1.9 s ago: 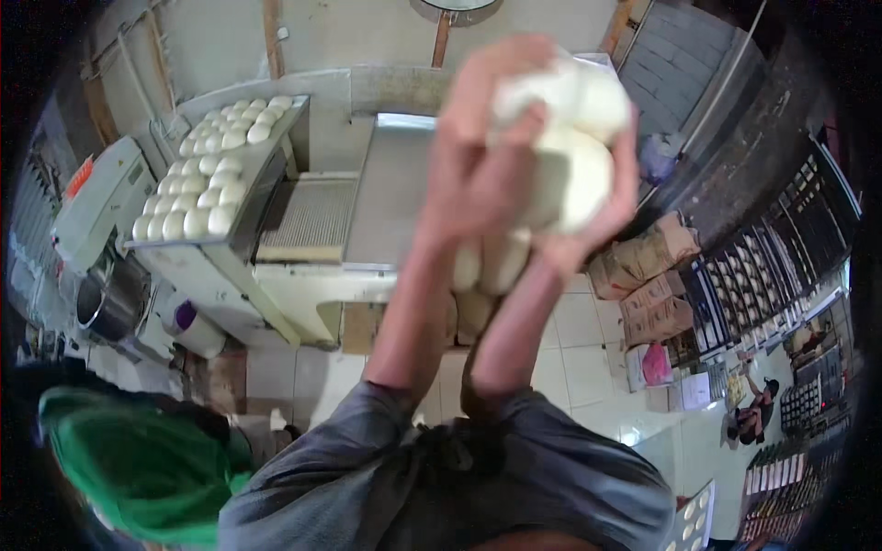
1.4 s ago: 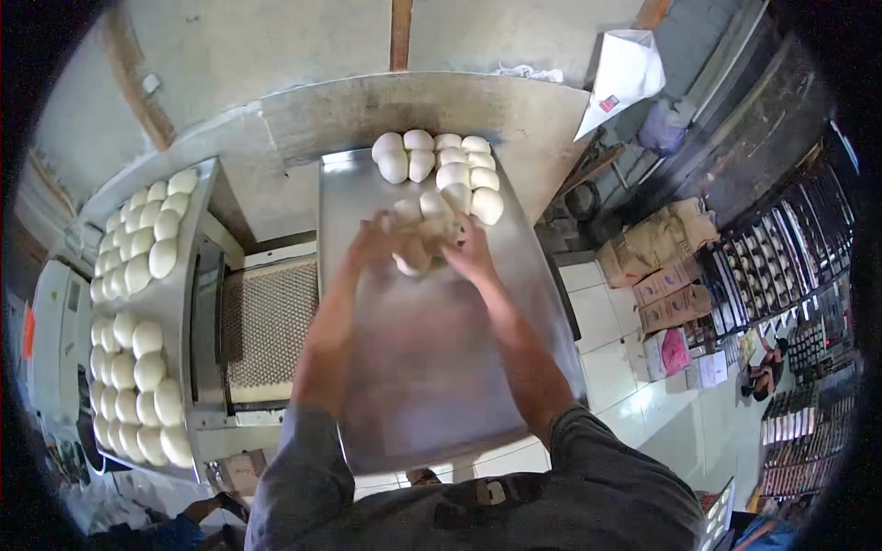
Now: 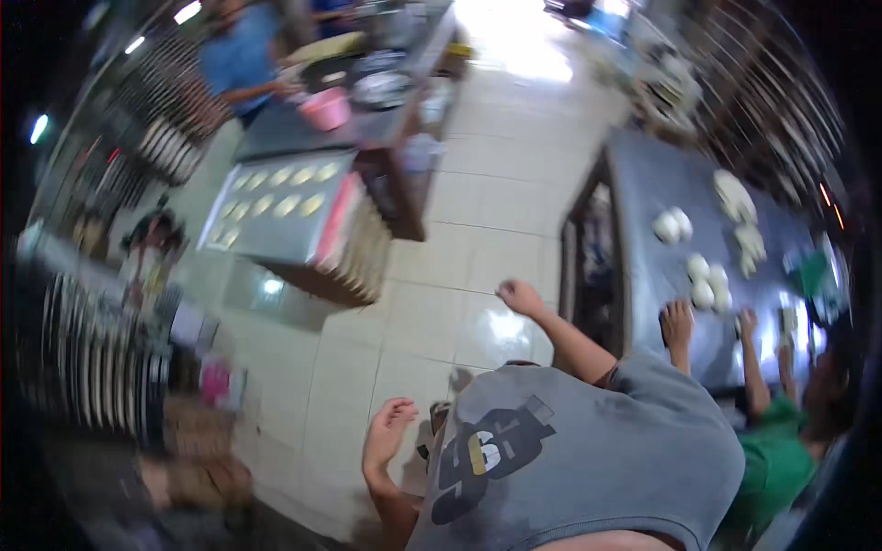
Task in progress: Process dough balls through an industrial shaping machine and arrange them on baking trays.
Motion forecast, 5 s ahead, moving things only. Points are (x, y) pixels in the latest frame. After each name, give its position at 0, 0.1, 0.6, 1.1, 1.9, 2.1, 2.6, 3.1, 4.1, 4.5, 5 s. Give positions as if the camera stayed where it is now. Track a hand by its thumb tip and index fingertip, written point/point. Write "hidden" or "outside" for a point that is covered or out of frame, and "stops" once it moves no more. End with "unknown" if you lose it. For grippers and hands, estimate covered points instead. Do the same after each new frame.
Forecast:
white dough portion: hidden hidden hidden hidden hidden hidden (766, 115) (741, 225) (756, 202) (764, 237) (762, 201)
white dough portion: hidden hidden hidden hidden hidden hidden (762, 112) (775, 175) (737, 153) (742, 178) (758, 148)
left hand: (403, 412)/(407, 411) (395, 369)/(400, 374) (425, 234)/(424, 241) outside (655, 4)/(655, 6) (681, 21)/(680, 23) (747, 92)/(747, 95) (734, 226)/(736, 241) (745, 208)/(756, 214) (766, 251)/(765, 249) (748, 202)/(746, 203)
right hand: (499, 294)/(503, 292) (544, 253)/(547, 249) (673, 230)/(688, 248) (642, 194)/(651, 199) (614, 169)/(617, 177) (615, 154)/(615, 160) (701, 186)/(703, 192) (717, 223)/(712, 237) (687, 168)/(681, 167) (685, 215)/(677, 212) (708, 181)/(699, 181)

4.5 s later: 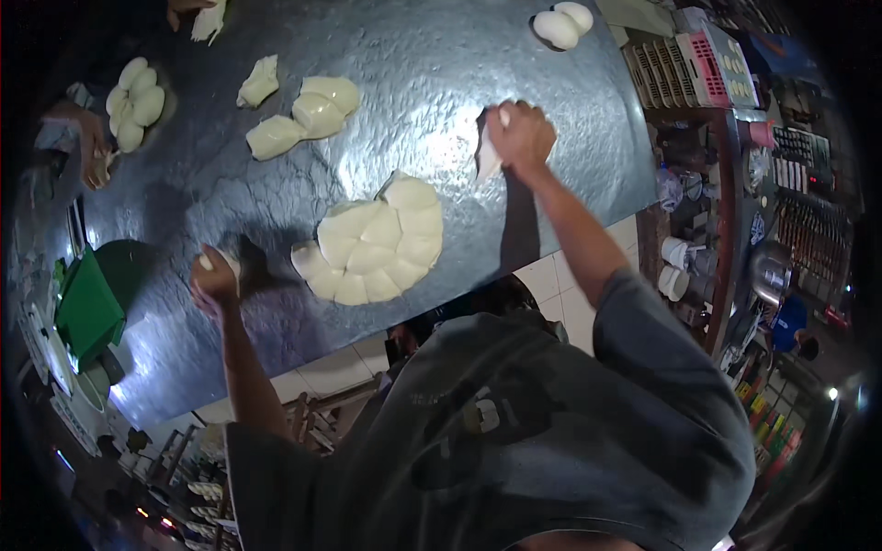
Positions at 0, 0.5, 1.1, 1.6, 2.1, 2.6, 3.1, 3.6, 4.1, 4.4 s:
white dough portion: (220, 267) (262, 312) (316, 295) (290, 312) (272, 303) (266, 305) (260, 292) (257, 295) (208, 246) (288, 285)
white dough portion: (493, 145) (527, 230) (508, 233) (533, 241) (543, 214) (547, 201) (547, 197) (538, 187) (536, 111) (534, 220)
left hand: (204, 248)/(207, 262) (299, 305)/(297, 308) (321, 292)/(314, 297) (272, 302)/(276, 304) (240, 281)/(229, 292) (243, 279)/(247, 268) (238, 280)/(243, 284) (240, 271)/(233, 275) (204, 234)/(195, 249) (295, 293)/(263, 303)
right hand: (499, 113)/(511, 117) (504, 181)/(513, 179) (487, 194)/(497, 191) (517, 194)/(511, 194) (538, 155)/(535, 169) (556, 133)/(546, 128) (569, 147)/(568, 147) (562, 145)/(555, 143) (538, 101)/(552, 93) (524, 215)/(547, 189)

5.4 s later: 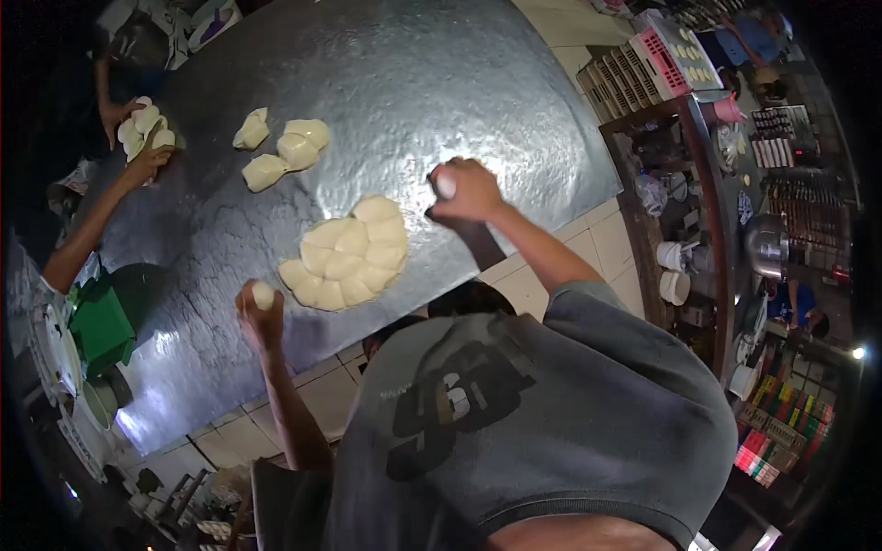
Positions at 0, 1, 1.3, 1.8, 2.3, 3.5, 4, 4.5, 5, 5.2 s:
white dough portion: (262, 295) (558, 125) stops
white dough portion: (446, 183) (567, 153) stops
white dough portion: hidden (294, 281) (296, 272) (230, 364) (246, 349) (269, 322) (249, 319) (255, 320) (270, 332) (305, 323)
white dough portion: hidden hidden hidden (352, 280) (248, 454) (476, 214) (485, 168) (495, 174) (511, 176) (475, 216)
left hand: (272, 294)/(256, 282) (328, 328)/(320, 325) (302, 284)/(291, 267) (251, 387)/(235, 372) (279, 352)/(242, 344) (279, 323)/(269, 328) (256, 301)/(240, 309) (224, 304)/(204, 308) (276, 333)/(276, 330) (286, 316)/(293, 330)
right hand: (442, 206)/(438, 182) (557, 136)/(574, 121) (479, 216)/(488, 196) (335, 289)/(382, 270) (273, 469)/(259, 457) (459, 204)/(473, 211) (471, 155)/(482, 140) (508, 139)/(516, 137) (507, 184)/(507, 179) (474, 199)/(479, 197)

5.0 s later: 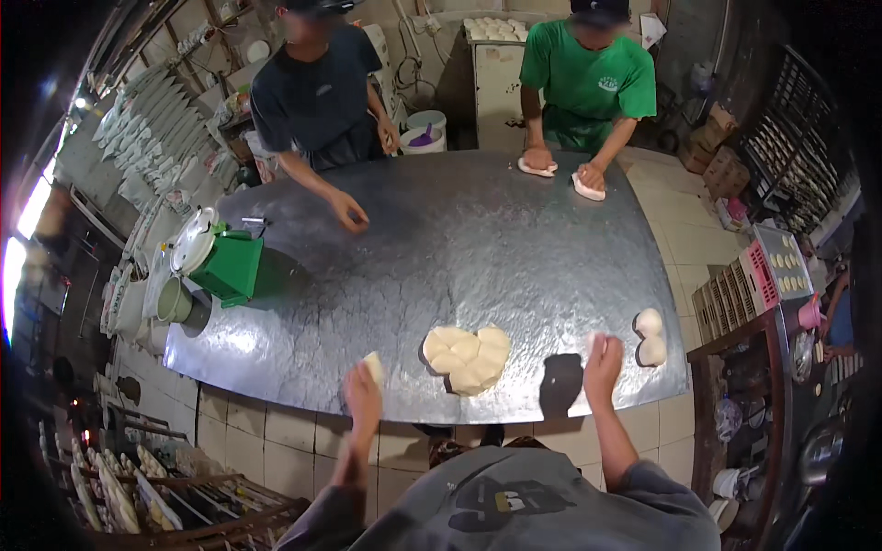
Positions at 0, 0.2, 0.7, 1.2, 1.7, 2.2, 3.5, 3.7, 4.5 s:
white dough portion: (371, 369) (394, 388) (374, 384) (406, 390) (404, 376) (377, 313) (453, 308) (436, 336) (618, 313)
white dough portion: (598, 347) (561, 379) (580, 360) (577, 372) (586, 348) (588, 298) (589, 303) (579, 356) (616, 343)
left hand: (372, 375)/(370, 376) (383, 375)/(378, 390) (378, 351)/(374, 352) (392, 360)/(393, 377) (395, 348)/(381, 348) (370, 294)/(362, 301) (434, 317)/(420, 300) (435, 341)/(414, 326) (397, 383)/(383, 363)
right hand: (593, 351)/(595, 350) (566, 364)/(571, 366) (578, 338)/(582, 336) (573, 353)/(576, 358) (585, 318)/(582, 320) (579, 268)/(582, 270) (567, 312)/(576, 295) (553, 369)/(562, 341) (570, 347)/(579, 331)

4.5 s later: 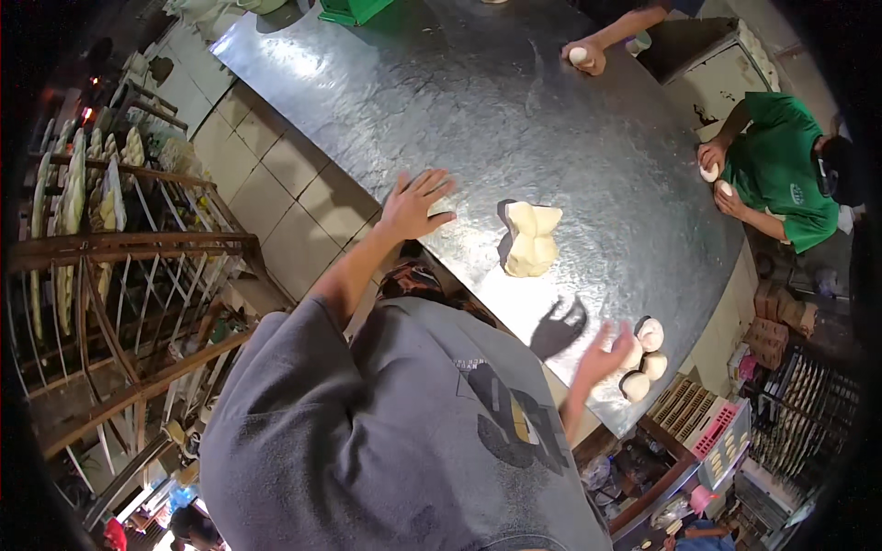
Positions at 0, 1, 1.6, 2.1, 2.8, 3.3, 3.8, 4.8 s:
white dough portion: (532, 220) (532, 220) (532, 220) (524, 240) (432, 167) (433, 145) (403, 163) (382, 166)
white dough portion: (529, 256) (529, 256) (529, 256) (533, 277) (591, 308) (585, 291) (547, 305) (548, 313)
left hand: (445, 205)/(449, 177) (330, 114)/(324, 91) (405, 131)/(409, 118) (511, 240)/(533, 234) (439, 185)/(429, 156) (455, 147)/(440, 147) (405, 180)/(405, 159) (393, 160)/(384, 163)
right hand: (608, 323)/(626, 321) (441, 117)/(482, 103) (470, 215)/(499, 202) (522, 285)/(541, 268) (574, 309)/(591, 303) (592, 274)/(594, 287) (534, 303)/(544, 305) (559, 307)/(554, 311)

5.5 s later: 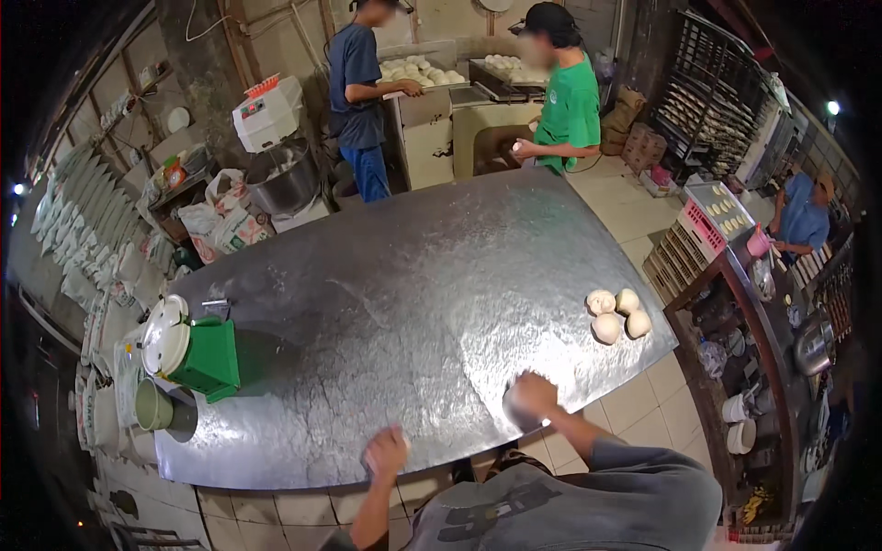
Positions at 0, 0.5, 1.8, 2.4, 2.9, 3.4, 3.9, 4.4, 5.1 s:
white dough portion: (627, 302) (627, 302) (627, 302) (627, 302) (627, 302) (627, 302) (627, 302) (627, 302) (650, 276)
white dough portion: (638, 324) (638, 324) (638, 324) (638, 324) (638, 324) (638, 324) (638, 324) (638, 324) (665, 286)
white dough portion: (601, 303) (601, 303) (601, 303) (601, 303) (601, 303) (601, 303) (601, 303) (601, 303) (615, 324)
white dough portion: (606, 328) (606, 328) (606, 328) (606, 328) (606, 328) (606, 328) (606, 328) (606, 328) (636, 338)
white dough portion: (394, 445) (360, 403) (384, 359) (435, 435) (586, 303) hidden hidden hidden hidden
white dough portion: (525, 394) (508, 339) (500, 330) (515, 429) (628, 262) hidden hidden hidden hidden
left hand: (382, 416)/(377, 421) (371, 403)/(357, 394) (395, 357)/(375, 349) (447, 439)/(431, 424) (373, 359)/(378, 352) (575, 386)/(570, 401) (812, 376)/(812, 365) (681, 284)/(658, 275) (623, 330)/(622, 319)
right hand: (523, 372)/(529, 374) (503, 342)/(504, 337) (494, 334)/(508, 315) (505, 438)/(515, 407) (632, 288)/(641, 267) (539, 420)/(521, 415) (671, 481)/(667, 480) (680, 326)/(677, 319) (657, 286)/(636, 279)

